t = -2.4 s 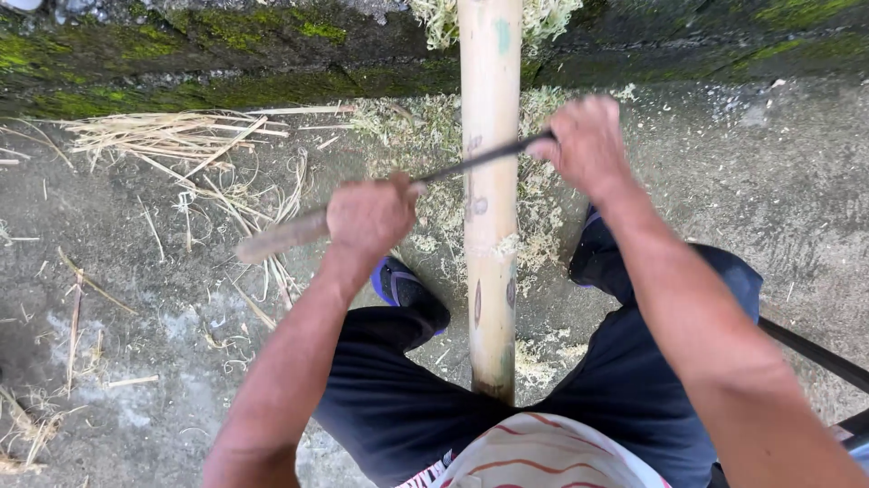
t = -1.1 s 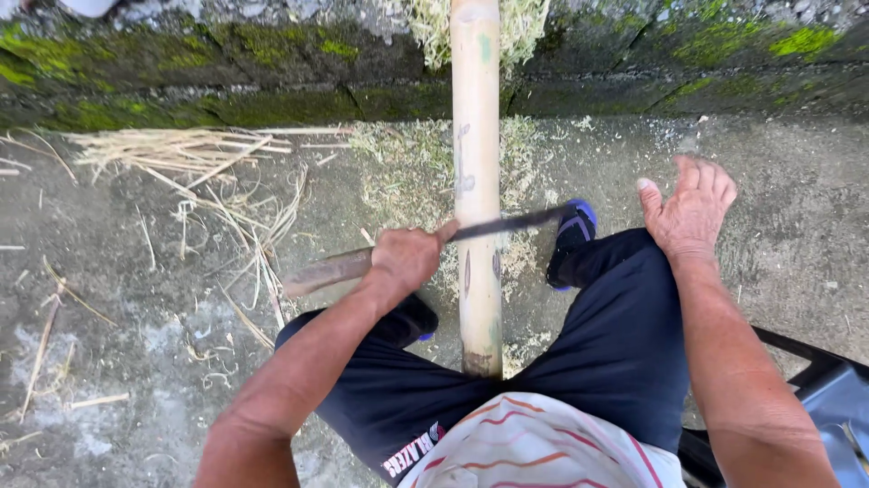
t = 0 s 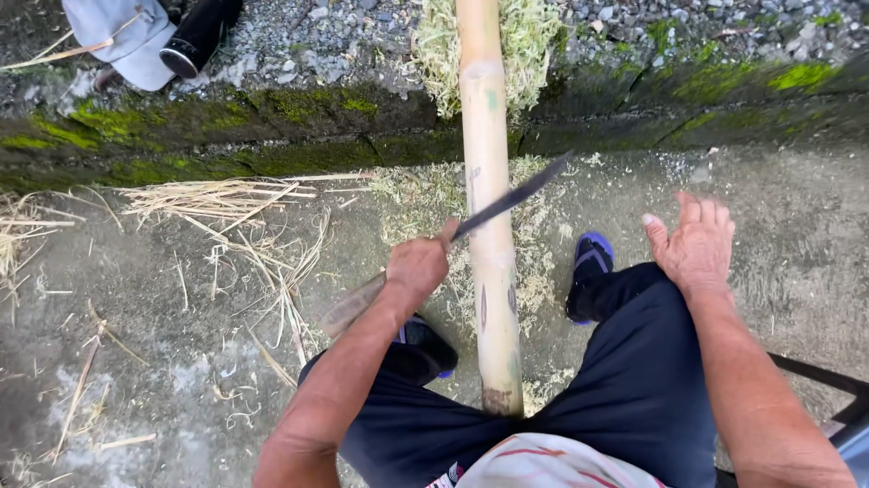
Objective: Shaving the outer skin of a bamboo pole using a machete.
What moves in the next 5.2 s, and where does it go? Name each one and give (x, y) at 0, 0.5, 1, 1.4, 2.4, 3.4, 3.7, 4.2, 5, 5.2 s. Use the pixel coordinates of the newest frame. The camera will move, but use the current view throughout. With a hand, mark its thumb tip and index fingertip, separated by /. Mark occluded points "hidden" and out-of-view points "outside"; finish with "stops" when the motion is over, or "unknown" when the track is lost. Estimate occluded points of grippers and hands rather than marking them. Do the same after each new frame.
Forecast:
machete with wooden handle: (459, 232) (458, 254) (452, 247) (455, 237) (453, 270) (459, 245) (462, 276) (465, 280) (480, 238) (477, 233)
left hand: (433, 245)/(450, 218) (437, 263)/(457, 241) (453, 250)/(423, 258) (451, 241)/(427, 254) (452, 275)/(431, 284) (455, 247)/(436, 257) (463, 276)/(445, 283) (453, 279)/(449, 283) (466, 241)/(450, 262) (464, 248)/(448, 266)
right hand: (643, 221)/(681, 195) (541, 253)/(547, 205) (527, 240)/(544, 228) (527, 233)/(540, 228) (526, 258)/(543, 247) (530, 236)/(542, 235) (523, 271)/(537, 264) (526, 281)/(537, 264) (551, 205)/(553, 183) (543, 204)/(552, 185)

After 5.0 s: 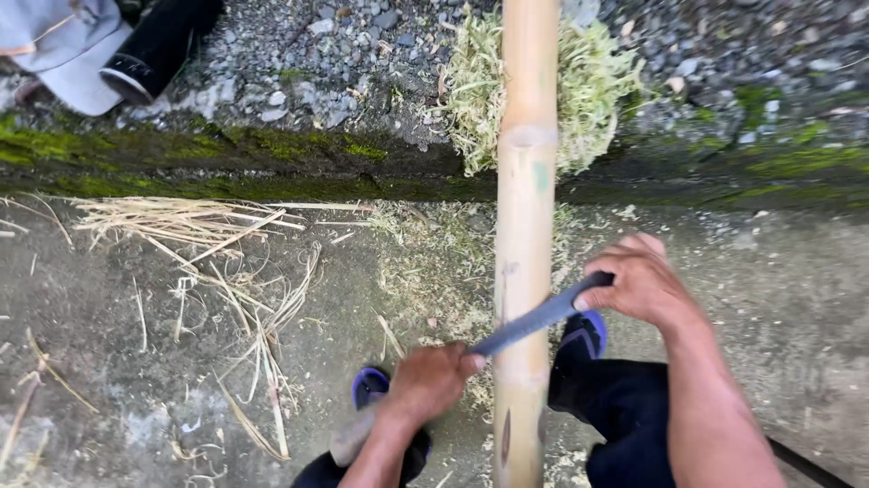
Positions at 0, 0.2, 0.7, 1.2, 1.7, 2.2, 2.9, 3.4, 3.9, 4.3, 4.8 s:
machete with wooden handle: (494, 343) (491, 337) (496, 342) (488, 346) (489, 295) (493, 222) (499, 193) (502, 164) (513, 147) (512, 195) (510, 187)
left hand: (479, 351)/(457, 366) (475, 355)/(455, 368) (480, 368)/(468, 377) (472, 405)/(440, 388) (451, 326)/(429, 301) (428, 238)/(414, 236) (427, 198)/(407, 207) (427, 175)/(406, 180) (421, 172)/(410, 179) (421, 217)/(411, 221) (421, 205)/(410, 206)
right hand: (580, 311)/(583, 280) (571, 313)/(583, 286) (563, 290)/(570, 265) (560, 287)/(585, 239) (620, 221)/(606, 230) (642, 186)/(618, 198) (655, 158)/(625, 173) (656, 120)/(633, 131) (667, 92)/(638, 110) (656, 143)/(623, 163) (653, 136)/(626, 153)

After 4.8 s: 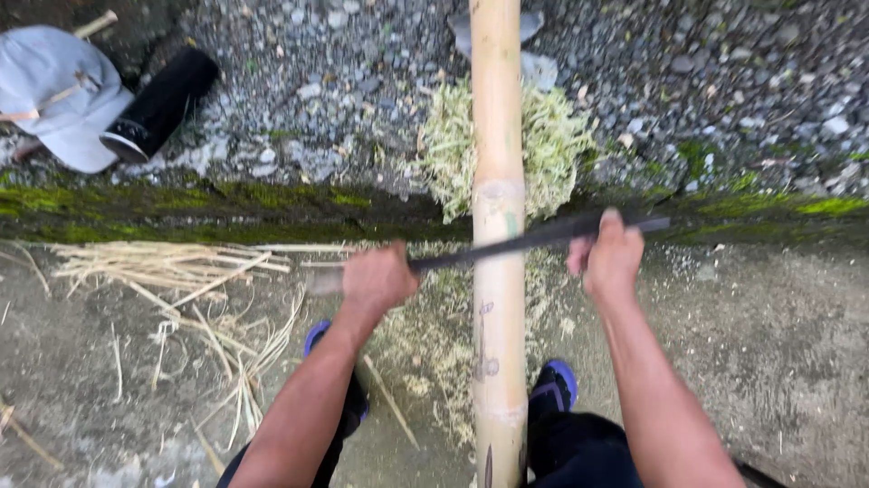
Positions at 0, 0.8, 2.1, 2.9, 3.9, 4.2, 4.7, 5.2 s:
machete with wooden handle: (486, 251) (488, 249) (478, 221) (474, 236) (469, 279) (450, 241) (458, 215) (449, 223)
left hand: (405, 265)/(394, 265) (423, 276)/(405, 272) (408, 267)/(403, 250) (394, 271)/(393, 261) (395, 296)/(383, 287) (402, 279)/(391, 269) (393, 277)/(378, 256) (389, 270)/(376, 261)
right hand: (611, 210)/(588, 223) (606, 196)/(585, 211) (570, 162)/(557, 178) (586, 196)/(563, 207) (482, 346)/(496, 328) (483, 348)/(511, 324) (480, 350)/(507, 326) (473, 351)/(511, 327)

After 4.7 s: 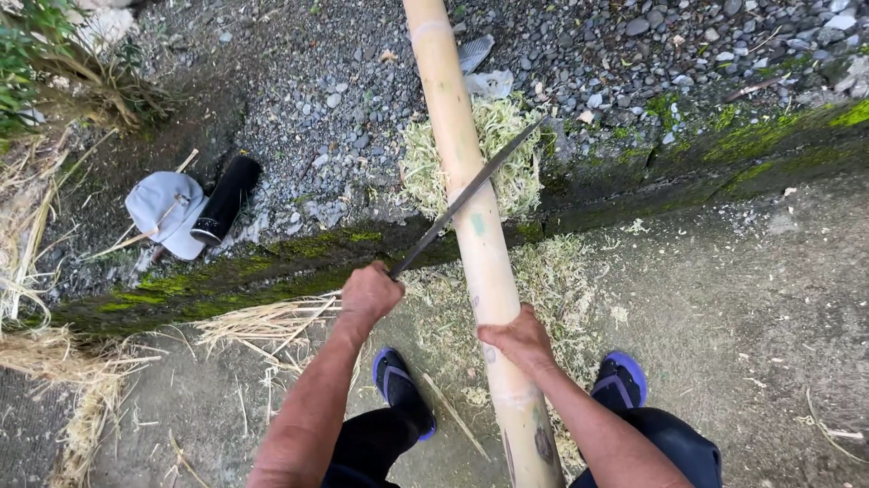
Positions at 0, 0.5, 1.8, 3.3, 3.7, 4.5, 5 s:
machete with wooden handle: (441, 221) (432, 229) (461, 217) (429, 224) (430, 235) (465, 254) (478, 238)
left hand: (395, 286)/(382, 271) (387, 279)/(378, 274) (409, 270)/(402, 263) (367, 255)/(363, 253) (374, 280)/(365, 278) (407, 290)/(396, 283) (418, 282)/(413, 275)

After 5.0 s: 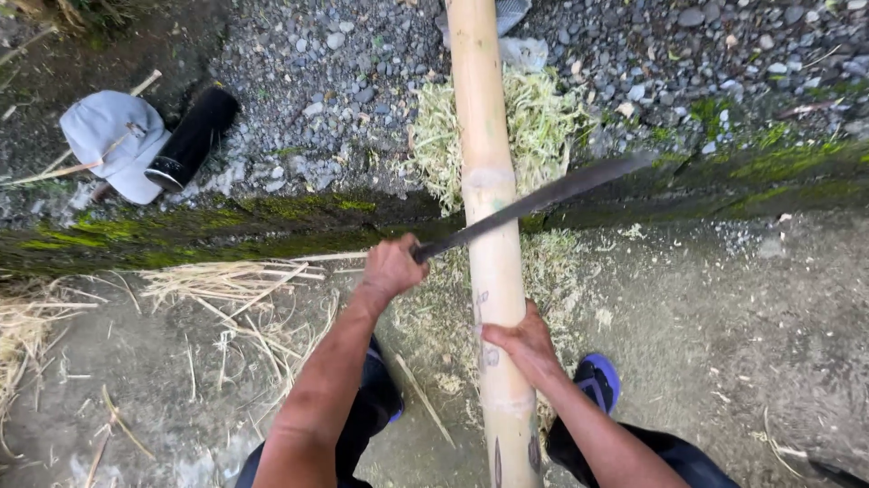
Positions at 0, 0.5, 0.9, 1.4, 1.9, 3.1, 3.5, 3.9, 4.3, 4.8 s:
machete with wooden handle: (492, 221) (475, 217) (461, 225) (443, 212) (478, 303) (472, 211) (471, 312) (471, 324) (469, 186) (477, 249)
left hand: (419, 260)/(414, 252) (407, 257)/(402, 252) (384, 257)/(378, 252) (389, 279)/(373, 264) (422, 346)/(413, 339) (443, 232)/(422, 248) (441, 327)/(418, 339) (439, 335)/(418, 351) (446, 204)/(420, 222) (455, 264)/(426, 271)
right hand: (479, 328)/(509, 302) (478, 330)/(503, 299) (482, 327)/(510, 300) (488, 320)/(517, 295) (571, 290)/(572, 260) (547, 199)/(566, 179) (550, 309)/(581, 302) (547, 319)/(575, 297) (556, 171)/(587, 146) (561, 242)/(589, 215)

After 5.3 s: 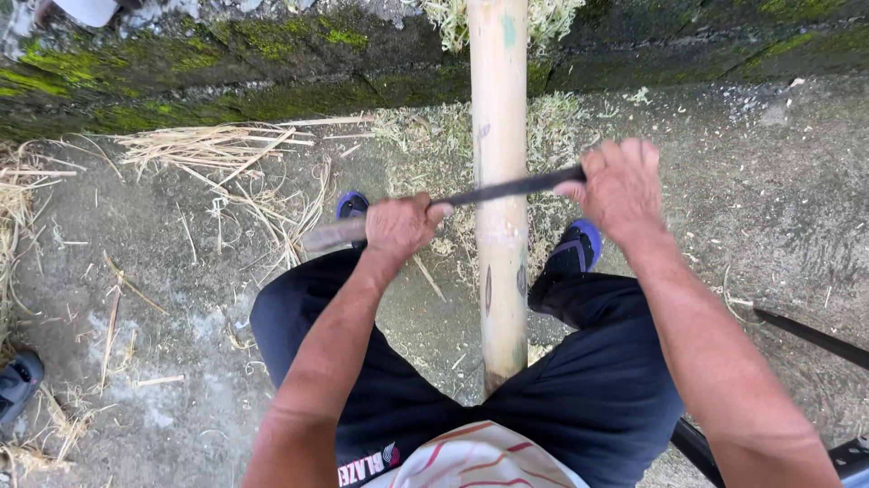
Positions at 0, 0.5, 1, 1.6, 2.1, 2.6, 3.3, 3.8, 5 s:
machete with wooden handle: (472, 195) (470, 123) (461, 24) (472, 216) (467, 222) (477, 217) (465, 220) (468, 223) outside
left hand: (452, 208)/(420, 222) (445, 134)/(417, 154) (442, 35)/(409, 60) (456, 226)/(428, 232) (461, 234)/(440, 239) (468, 225)/(446, 231) (456, 229)/(438, 236) (462, 234)/(440, 240) outside/(425, 23)
right hand: (550, 191)/(582, 174) (559, 112)/(586, 89) (560, 7)/outside (556, 214)/(591, 195) (560, 226)/(588, 193) (562, 224)/(601, 194) (544, 232)/(583, 195) (549, 234)/(585, 198) outside

